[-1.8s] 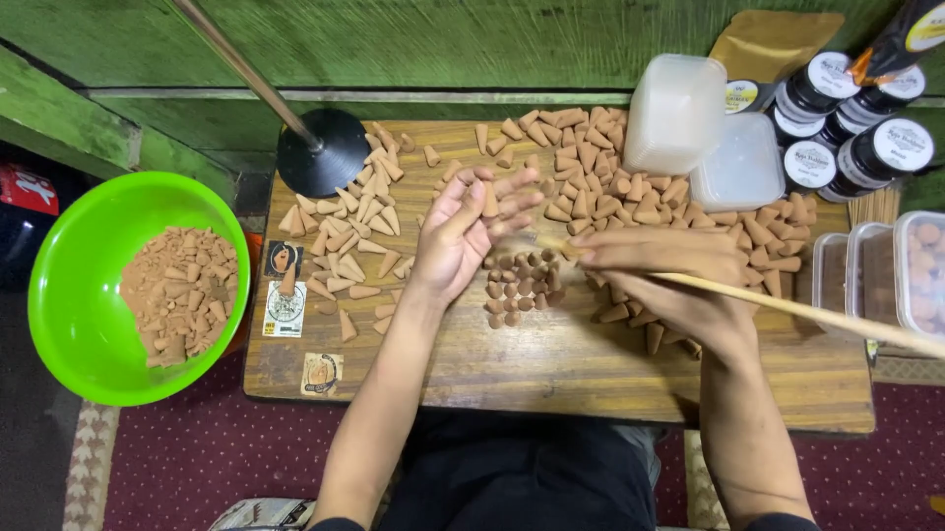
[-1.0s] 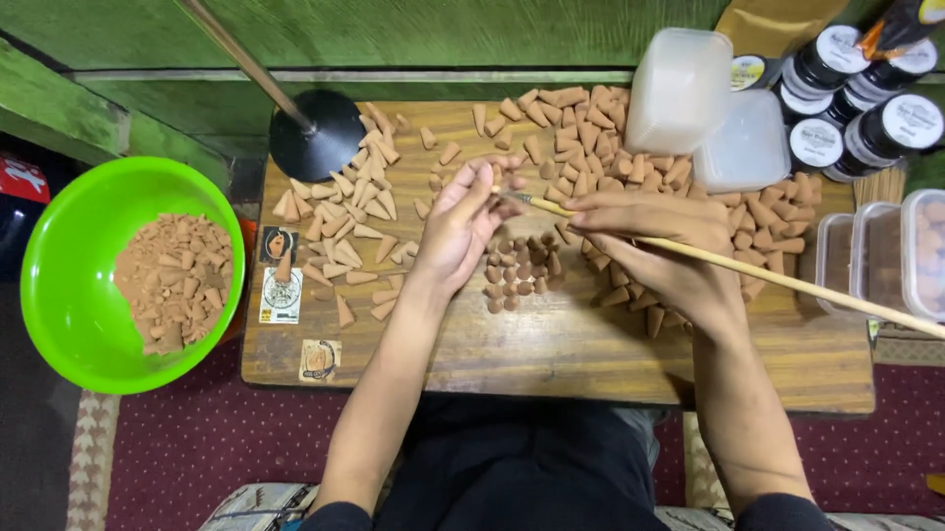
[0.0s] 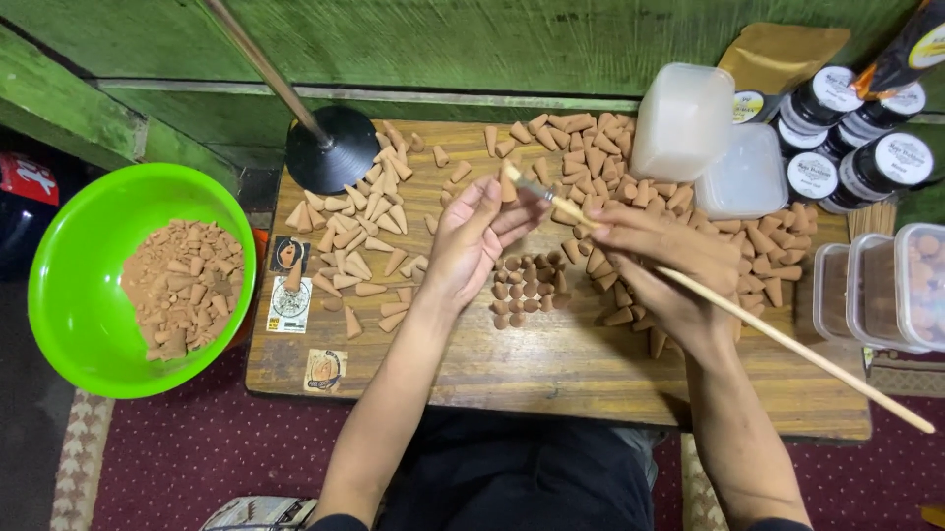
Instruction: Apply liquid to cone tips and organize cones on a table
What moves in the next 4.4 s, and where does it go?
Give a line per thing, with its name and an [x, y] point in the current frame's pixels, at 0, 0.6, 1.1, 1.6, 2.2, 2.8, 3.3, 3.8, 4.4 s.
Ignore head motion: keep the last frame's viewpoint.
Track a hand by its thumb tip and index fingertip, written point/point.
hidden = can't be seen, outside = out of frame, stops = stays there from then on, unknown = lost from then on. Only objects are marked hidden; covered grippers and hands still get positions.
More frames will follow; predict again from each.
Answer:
long wooden paintbrush: [709, 295] [734, 280] [734, 273] [745, 272] [747, 240] [742, 245] [758, 289] [748, 287] [745, 292]
tan incense cone: [508, 189] [513, 189] [514, 191] [522, 208] [529, 220] [525, 218] [530, 212] [521, 208] [509, 196]
left hand: [494, 185]/[513, 174] [501, 195]/[519, 171] [507, 202]/[515, 182] [535, 233]/[529, 186] [547, 248]/[528, 176] [546, 245]/[535, 190] [550, 240]/[533, 182] [545, 224]/[526, 191] [504, 198]/[529, 176]
right hand: [598, 245]/[590, 238] [622, 247]/[628, 235] [630, 242]/[640, 234] [630, 261]/[636, 248] [652, 219]/[669, 204] [645, 231]/[656, 217] [640, 220]/[653, 217] [635, 226]/[642, 225] [629, 264]/[633, 258]

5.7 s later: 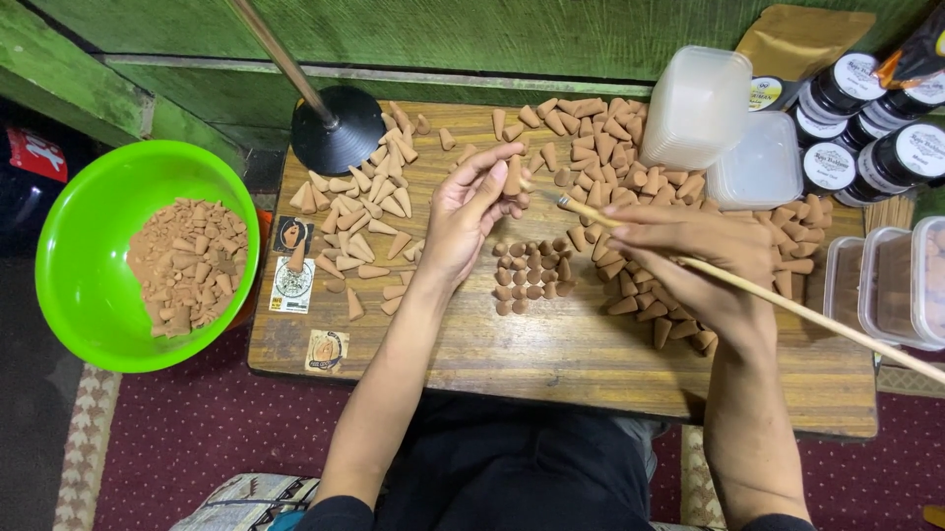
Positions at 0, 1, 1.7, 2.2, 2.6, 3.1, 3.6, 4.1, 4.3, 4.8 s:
long wooden paintbrush: [738, 282] [781, 252] [564, 223] [512, 272] [515, 263] [575, 152] [523, 173] [503, 177] [555, 133] [602, 75]
left hand: [504, 174]/[518, 148] [518, 187]/[530, 160] [555, 300]/[566, 242] [513, 280]/[532, 256] [517, 276]/[529, 260] [543, 205]/[553, 174] [521, 161]/[551, 133] [506, 165]/[513, 167] [524, 183]/[517, 133] [531, 199]/[534, 205]
right hand: [615, 256]/[619, 242] [704, 218]/[669, 257] [585, 310]/[572, 298] [552, 316]/[551, 314] [560, 309]/[551, 297] [532, 232]/[532, 207] [565, 192]/[542, 133] [556, 188]/[515, 145] [545, 183]/[537, 178] [549, 176]/[538, 179]

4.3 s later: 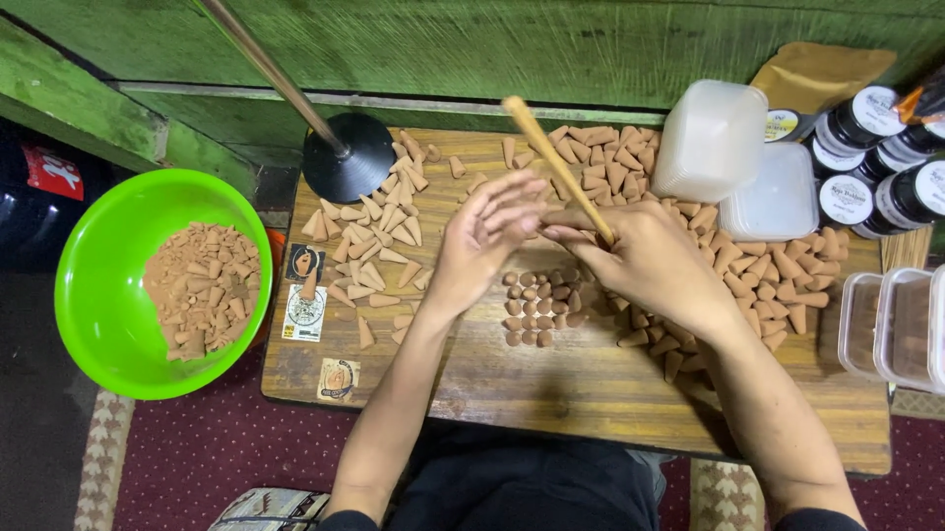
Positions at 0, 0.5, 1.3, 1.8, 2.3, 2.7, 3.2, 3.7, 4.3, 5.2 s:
long wooden paintbrush: [569, 180] [617, 128] [675, 150] [575, 301] [474, 358] [464, 357] [718, 284] [782, 280] [790, 256] [768, 257]
tan incense cone: hidden hidden hidden hidden hidden hidden [516, 262] [558, 241] [559, 258] [548, 295]
left hand: [536, 225]/[529, 174] [543, 239]/[545, 243] [440, 192]/[451, 174] [425, 275]/[434, 253] [416, 350]/[418, 339] [417, 343]/[416, 330] [514, 284]/[511, 235] [565, 266]/[560, 215] [563, 286]/[563, 234] [545, 269]/[551, 240]
right hand: [557, 229]/[549, 223] [562, 226]/[551, 226] [614, 156]/[563, 173] [472, 328]/[459, 325] [448, 335]/[448, 335] [444, 331]/[446, 336] [658, 280]/[631, 247] [688, 288]/[683, 273] [702, 243]/[706, 237] [691, 234]/[683, 233]

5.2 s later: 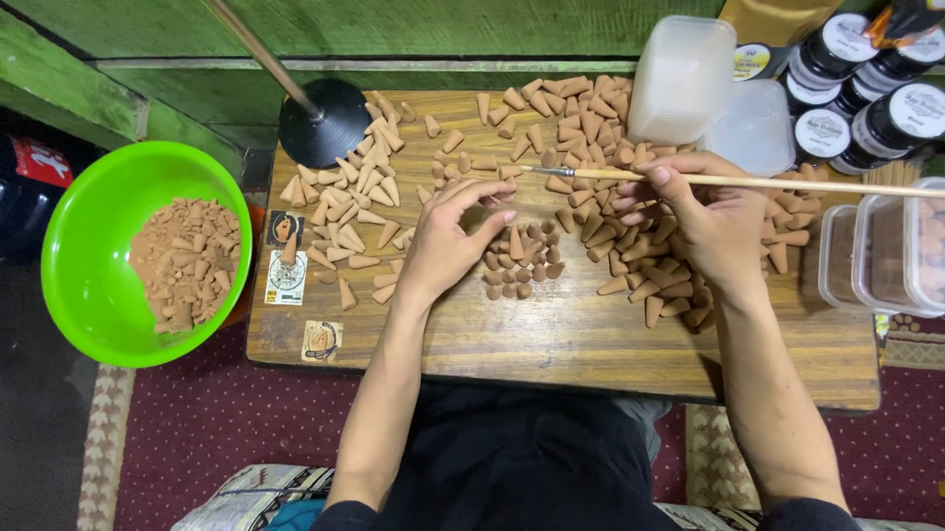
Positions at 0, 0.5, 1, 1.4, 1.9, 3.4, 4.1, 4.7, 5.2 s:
long wooden paintbrush: [727, 181] [720, 181] [726, 177] [727, 192] [731, 195] [716, 190] [713, 189] [714, 189] [716, 206]
tan incense cone: [515, 242] [515, 246] [519, 233] [511, 194] [511, 187] [516, 198] [517, 207] stops
left hand: [512, 216]/[516, 186] [516, 233]/[525, 208] [513, 217]/[513, 189] [501, 203]/[493, 156] [503, 214]/[493, 155] [512, 219]/[500, 172] stops
right hand: [650, 165]/[644, 166] [640, 167]/[629, 170] [657, 168]/[647, 166] [652, 193]/[646, 183] [659, 184]/[661, 172] [653, 185]/[653, 181] [657, 189]/[657, 187] [650, 191]/[652, 183] [661, 208]/[656, 205]

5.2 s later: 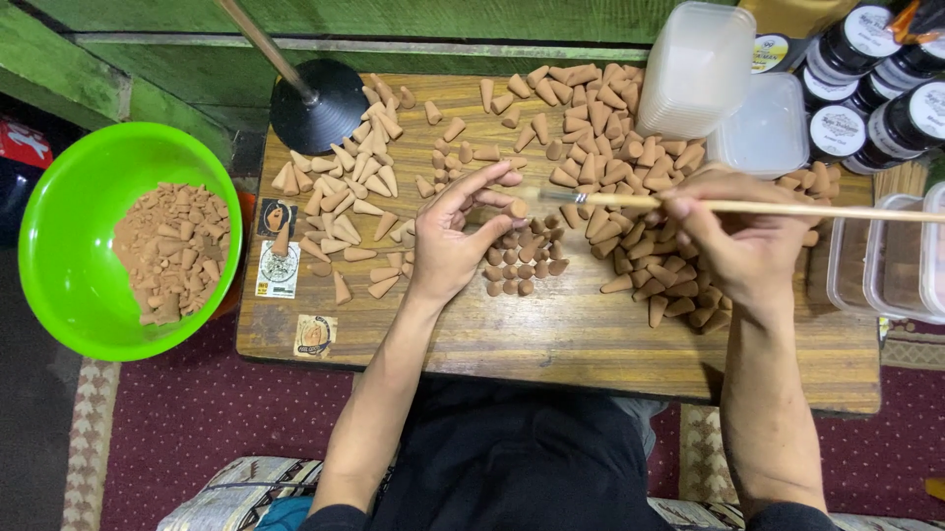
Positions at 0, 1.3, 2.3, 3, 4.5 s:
long wooden paintbrush: [734, 207] [729, 227] [728, 216] [729, 201] [739, 196]
right hand: [676, 207]/[670, 203] [647, 234]/[643, 221] [649, 219]/[642, 211] [655, 206]/[649, 196] [663, 194]/[653, 190]

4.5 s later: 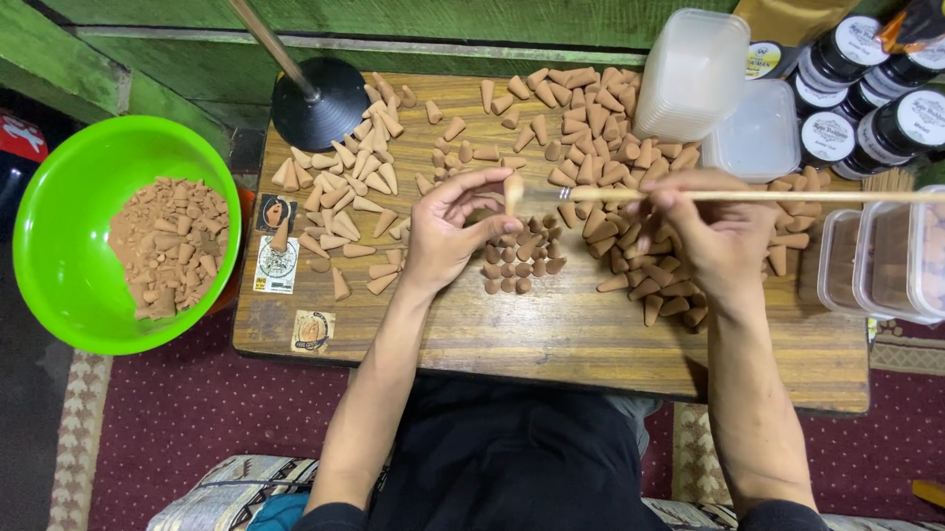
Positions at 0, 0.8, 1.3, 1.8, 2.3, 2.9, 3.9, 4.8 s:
long wooden paintbrush: [731, 195] [735, 190] [735, 185] [735, 187] [736, 187] [728, 187] [734, 190] [749, 174]
left hand: [515, 227]/[505, 175] [512, 221]/[496, 156] [514, 219]/[501, 169] [513, 215]/[499, 163] [511, 224]/[498, 174] [510, 218]/[510, 170] [517, 217]/[509, 169] [513, 214]/[501, 163]
right hand: [658, 193]/[648, 189] [666, 182]/[658, 175] [658, 174]/[661, 170] [671, 174]/[664, 171] [672, 174]/[666, 175] [656, 186]/[648, 183] [636, 188]/[633, 183] [639, 177]/[636, 174]

